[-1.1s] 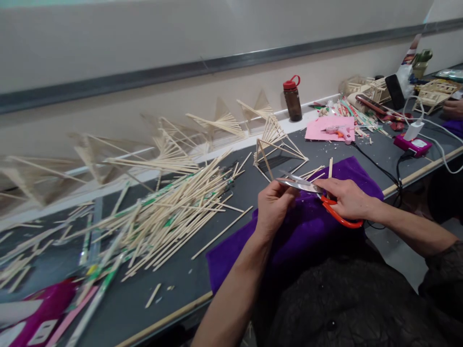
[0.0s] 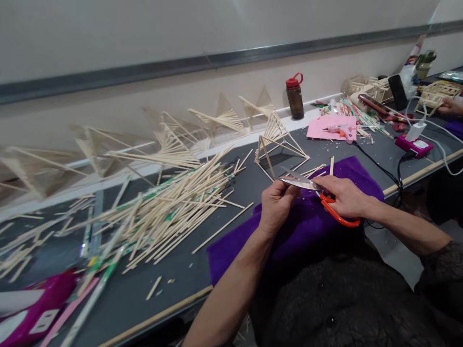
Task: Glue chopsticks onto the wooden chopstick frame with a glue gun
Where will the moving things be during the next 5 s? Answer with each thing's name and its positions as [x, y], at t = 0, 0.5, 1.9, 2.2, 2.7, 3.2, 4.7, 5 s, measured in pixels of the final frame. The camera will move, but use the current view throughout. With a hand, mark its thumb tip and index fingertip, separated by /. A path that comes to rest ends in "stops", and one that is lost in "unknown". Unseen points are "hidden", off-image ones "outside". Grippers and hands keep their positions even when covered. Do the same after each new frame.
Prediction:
right hand: [321, 199]/[310, 188] [316, 208]/[310, 187] [316, 205]/[310, 186] [316, 213]/[310, 187] [322, 202]/[311, 190] [317, 205]/[310, 186] [318, 216]/[312, 191] [323, 203]/[311, 191]

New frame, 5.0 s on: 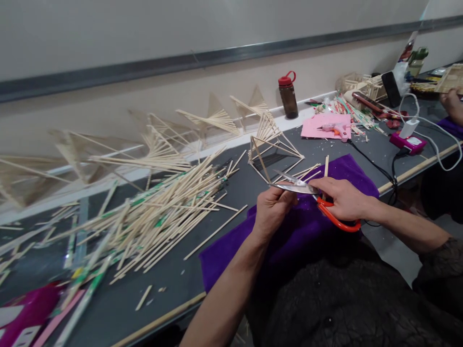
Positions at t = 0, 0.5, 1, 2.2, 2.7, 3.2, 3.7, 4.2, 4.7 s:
scissors with red and yellow handles: [318, 194] [316, 192] [317, 194] [317, 193] [316, 193] [316, 190] [318, 193] [331, 179] [345, 167]
left hand: [297, 188]/[297, 193] [296, 186]/[294, 189] [297, 188]/[296, 196] [297, 189]/[298, 194] [295, 188]/[296, 195] [296, 187]/[296, 190] [300, 191]/[302, 195] [289, 180]/[292, 182] [287, 178]/[288, 180]
right hand: [318, 204]/[306, 192] [315, 207]/[306, 188] [314, 209]/[305, 191] [311, 215]/[304, 189] [317, 202]/[306, 189] [312, 209]/[306, 186] [316, 203]/[308, 193] [332, 189]/[323, 174] [348, 175]/[343, 160]

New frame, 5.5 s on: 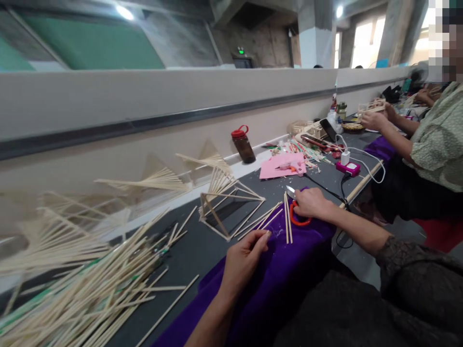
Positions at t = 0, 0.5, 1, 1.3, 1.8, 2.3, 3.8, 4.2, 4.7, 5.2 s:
wooden chopstick: [268, 233] [257, 229] [253, 230] [251, 230] [241, 227] [223, 210] [211, 201] [213, 202] stops
left hand: [268, 235]/[269, 238] [258, 234]/[258, 232] unknown
right hand: [297, 205]/[297, 198] [287, 210]/[283, 209] [279, 215]/[277, 216] [284, 214]/[280, 214] [247, 227]/[244, 226] [233, 191]/[239, 195] [229, 187]/[226, 190] [230, 187]/[226, 191] [234, 189]/[236, 189] [233, 187]/[235, 189]

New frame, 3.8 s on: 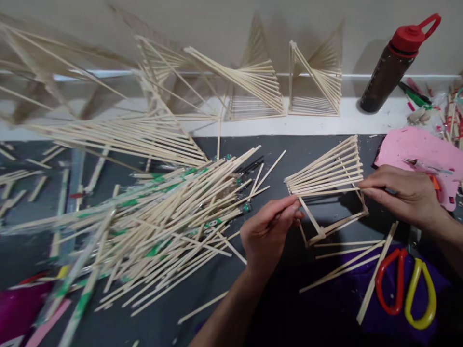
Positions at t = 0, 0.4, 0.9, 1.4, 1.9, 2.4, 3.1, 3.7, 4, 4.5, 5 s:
left hand: [295, 207]/[297, 198] [294, 205]/[294, 197] [291, 200]/[285, 195] [291, 200]/[286, 195] [290, 200]/[285, 195] [292, 200]/[287, 195] [293, 204]/[293, 199] [295, 213]/[298, 199] [295, 211]/[292, 198] [295, 210]/[291, 197] [294, 218]/[299, 197]
right hand: [365, 191]/[357, 192] [363, 189]/[355, 191] [361, 187]/[363, 186] [361, 182]/[360, 184] [363, 180]/[354, 182] [361, 179]/[355, 179] [362, 180]/[361, 182] stops

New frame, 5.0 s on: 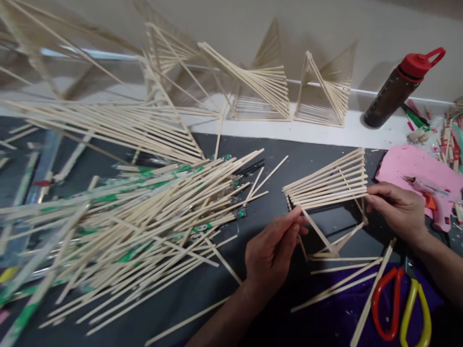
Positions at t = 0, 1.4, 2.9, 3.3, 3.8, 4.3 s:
wooden chopstick: [333, 201] [331, 202] [324, 201] [330, 199] outside [376, 332]
left hand: [295, 229]/[302, 207] [290, 227]/[301, 207] [287, 219]/[289, 208] [290, 216]/[288, 204] [376, 323]/[363, 301] outside/[374, 329]
right hand: [365, 197]/[361, 197] [365, 198]/[359, 198] [364, 195]/[354, 197] [372, 195]/[366, 198] outside/[441, 346] [395, 294]/[401, 266]

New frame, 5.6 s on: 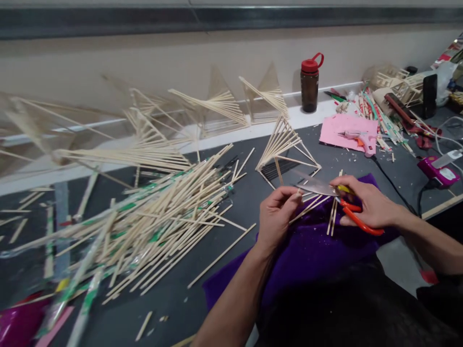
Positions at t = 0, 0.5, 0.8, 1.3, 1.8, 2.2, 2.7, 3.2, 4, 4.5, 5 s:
scissors with red and yellow handles: [337, 195] [325, 200] [325, 200] [327, 205] stops
left hand: [303, 194]/[301, 196] [305, 204]/[300, 203] [305, 205]/[301, 204] [304, 200]/[304, 203] [302, 199]/[302, 206] [303, 199]/[299, 202] [307, 201]/[305, 204] [308, 202]/[307, 207] [307, 202]/[305, 204] [310, 204]/[308, 207] [311, 202]/[306, 207]
right hand: [340, 221]/[330, 187] [328, 227]/[318, 194] [327, 231]/[316, 196] [327, 221]/[311, 198] [332, 213]/[316, 196] [327, 220]/[316, 196] [322, 233]/[312, 197] [332, 218]/[316, 201] [324, 233]/[315, 198] [326, 232]/[316, 203] [332, 217]/[317, 200]

